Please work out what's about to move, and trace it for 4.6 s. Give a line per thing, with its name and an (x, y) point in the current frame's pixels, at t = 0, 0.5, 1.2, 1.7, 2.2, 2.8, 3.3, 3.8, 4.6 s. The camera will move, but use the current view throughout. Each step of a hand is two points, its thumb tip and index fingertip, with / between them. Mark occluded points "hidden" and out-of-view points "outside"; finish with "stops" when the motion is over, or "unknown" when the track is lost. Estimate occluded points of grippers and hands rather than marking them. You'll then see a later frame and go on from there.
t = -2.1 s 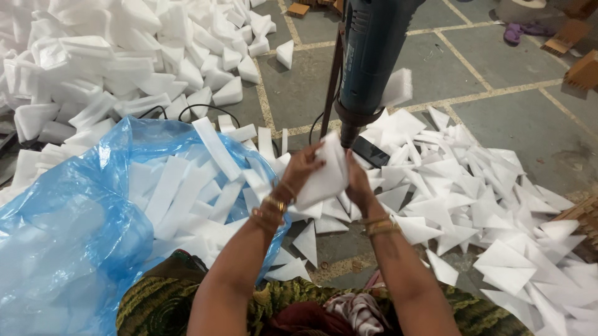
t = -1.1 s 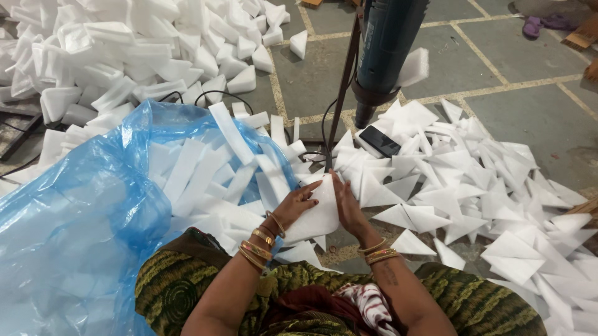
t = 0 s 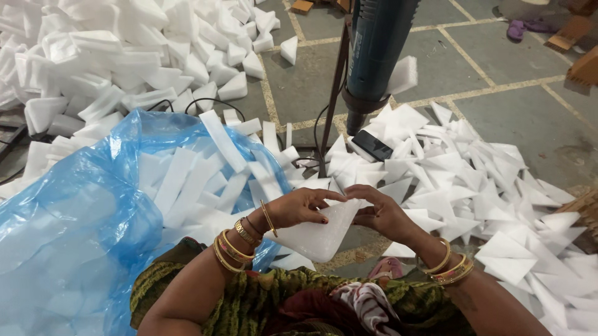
white foam corner protector: (322, 231) (322, 205) (324, 207) (314, 222) hidden hidden hidden hidden hidden
left hand: (326, 222)/(346, 198) (324, 195)/(332, 167) (328, 198)/(335, 176) (318, 219)/(318, 181) (158, 69)/(134, 26) (275, 216)/(276, 203) (340, 235)/(342, 225) (357, 242)/(357, 229) (348, 201)/(328, 185)
right hand: (353, 220)/(345, 196) (349, 192)/(347, 176) (351, 200)/(342, 176) (341, 209)/(334, 198) (496, 240)/(495, 231) outside (478, 319)/(479, 315) (463, 189)/(473, 184) (394, 202)/(405, 190)

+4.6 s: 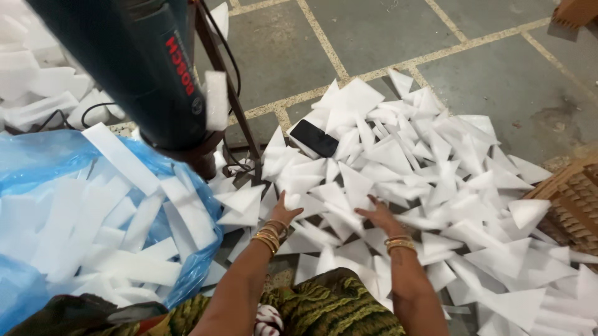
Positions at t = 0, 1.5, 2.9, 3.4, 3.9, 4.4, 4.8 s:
white foam strip: hidden hidden (234, 245) (231, 262) (228, 256) (235, 254) (238, 250)
white foam triangle: hidden hidden (230, 228) (239, 221) (243, 227) (246, 229) (257, 221)
left hand: (303, 209)/(285, 190) (170, 244)/(174, 231) (222, 234)/(225, 207) (227, 231)/(233, 210) (225, 234)/(226, 207) (234, 232)/(235, 204) (236, 230)/(235, 202)
right hand: (353, 209)/(369, 194) (304, 275)/(310, 242) (238, 243)/(241, 230) (245, 236)/(248, 228) (252, 230)/(253, 209) (254, 233)/(253, 213) (267, 225)/(264, 205)

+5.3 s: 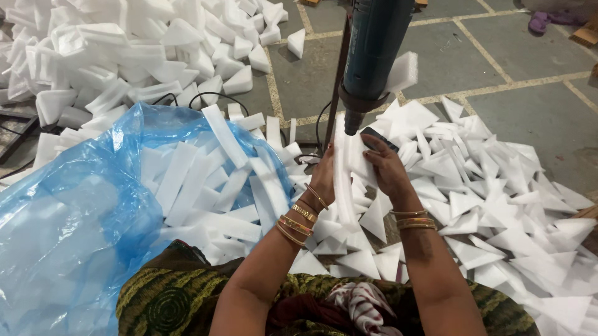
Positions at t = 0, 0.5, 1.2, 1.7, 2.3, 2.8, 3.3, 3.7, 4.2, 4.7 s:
white foam strip: (343, 175) (317, 217) (295, 204) (275, 205) (278, 207) (295, 212) (304, 213) (307, 212) (336, 174) (313, 216)
white foam triangle: (360, 157) (336, 191) (305, 195) (298, 216) (296, 222) (313, 229) (324, 230) (325, 230) (355, 193) (333, 231)
white foam triangle: hidden hidden hidden hidden (335, 191) (313, 190) (323, 191) (325, 191) (357, 156) (333, 191)
left hand: (348, 168)/(344, 147) (314, 197)/(312, 176) (267, 193)/(277, 195) (268, 189)/(270, 180) (276, 188)/(272, 181) (294, 193)/(292, 180) (303, 194)/(304, 181) (306, 192)/(308, 179) (332, 145)/(340, 140) (310, 194)/(312, 176)
right hand: (365, 153)/(360, 138) (342, 193)/(336, 175) (314, 209)/(312, 198) (322, 232)/(325, 217) (343, 200)/(344, 199) (333, 203)/(327, 188) (335, 199)/(330, 184) (338, 201)/(333, 181) (369, 162)/(365, 142) (345, 199)/(340, 178)

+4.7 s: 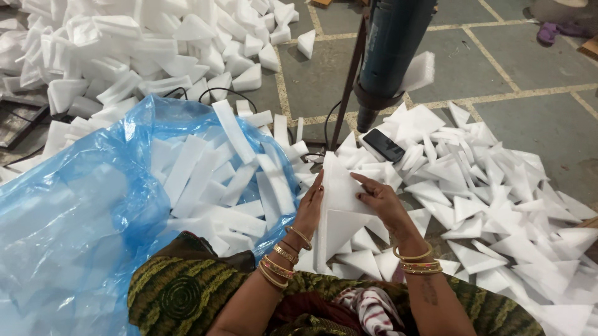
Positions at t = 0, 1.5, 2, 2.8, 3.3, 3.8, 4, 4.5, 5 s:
white foam strip: (323, 213) (338, 208) (341, 214) (351, 186) (349, 172) (333, 213) (327, 216) (322, 206) (319, 206)
white foam triangle: (343, 229) (328, 198) hidden hidden hidden hidden hidden hidden hidden
white foam triangle: (345, 189) (362, 183) hidden hidden hidden hidden hidden hidden hidden
left hand: (322, 191)/(324, 173) (322, 201)/(315, 177) (330, 211)/(327, 183) (343, 179)/(344, 153) (341, 161)/(342, 137) (328, 207)/(329, 181) (324, 211)/(326, 183) (295, 185)/(305, 190) (313, 205)/(300, 172)
right hand: (357, 197)/(352, 176) (371, 180)/(373, 171) (351, 188)/(345, 182) (366, 157)/(354, 154) (363, 141)/(353, 137) (344, 187)/(338, 172) (338, 193)/(335, 173) (319, 222)/(325, 188) (350, 186)/(347, 174)

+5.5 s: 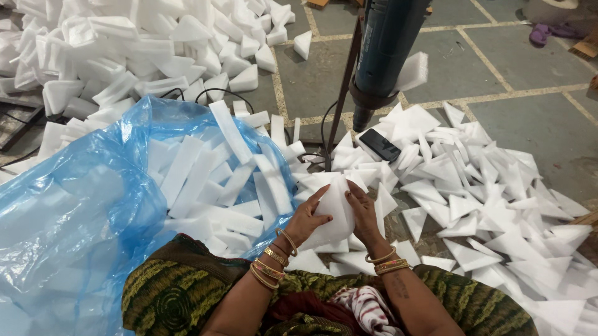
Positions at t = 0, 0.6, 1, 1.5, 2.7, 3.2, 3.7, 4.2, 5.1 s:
white foam strip: (335, 213) (348, 179) (349, 159) (326, 214) (283, 162) (300, 179) (342, 167) (325, 177) (310, 194)
left hand: (332, 219)/(329, 186) (341, 183)/(339, 152) (343, 155)/(341, 127) (324, 215)/(322, 186) (270, 170)/(279, 152) (276, 202)/(277, 163) (329, 176)/(326, 152) (318, 191)/(308, 160) (306, 213)/(296, 177)
right hand: (348, 194)/(344, 182) (363, 158)/(357, 150) (364, 134)/(357, 126) (337, 191)/(328, 178) (340, 209)/(338, 212) (325, 197)/(322, 176) (364, 179)/(361, 167) (357, 182)/(342, 165) (344, 210)/(329, 179)

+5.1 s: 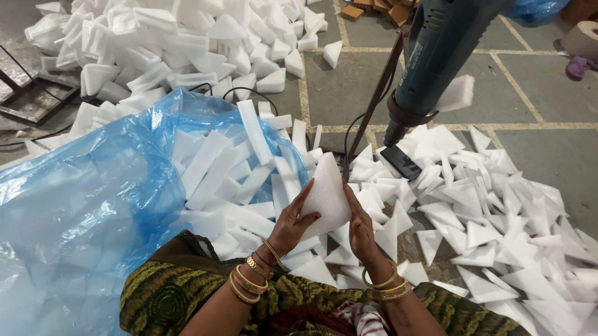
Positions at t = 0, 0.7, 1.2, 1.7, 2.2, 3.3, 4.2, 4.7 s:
white foam strip: (326, 198) (332, 208) (328, 216) hidden hidden hidden hidden hidden
white foam strip: hidden hidden hidden hidden hidden (309, 207) (330, 216) (313, 213)
white foam triangle: hidden hidden hidden hidden hidden (343, 224) (331, 187) (339, 203)
left hand: (320, 216)/(313, 179) (322, 223)/(323, 187) (318, 225)/(324, 196) (243, 91)/(201, 63) (236, 232)/(241, 227) (299, 181)/(297, 175) (312, 186)/(329, 188) (304, 181)/(313, 182)
right hand: (359, 218)/(346, 185) (379, 208)/(357, 174) (365, 193)/(354, 176) (342, 236)/(349, 229) (346, 253)/(357, 225) (339, 226)/(345, 223) (332, 208)/(332, 190) (346, 205)/(347, 195)

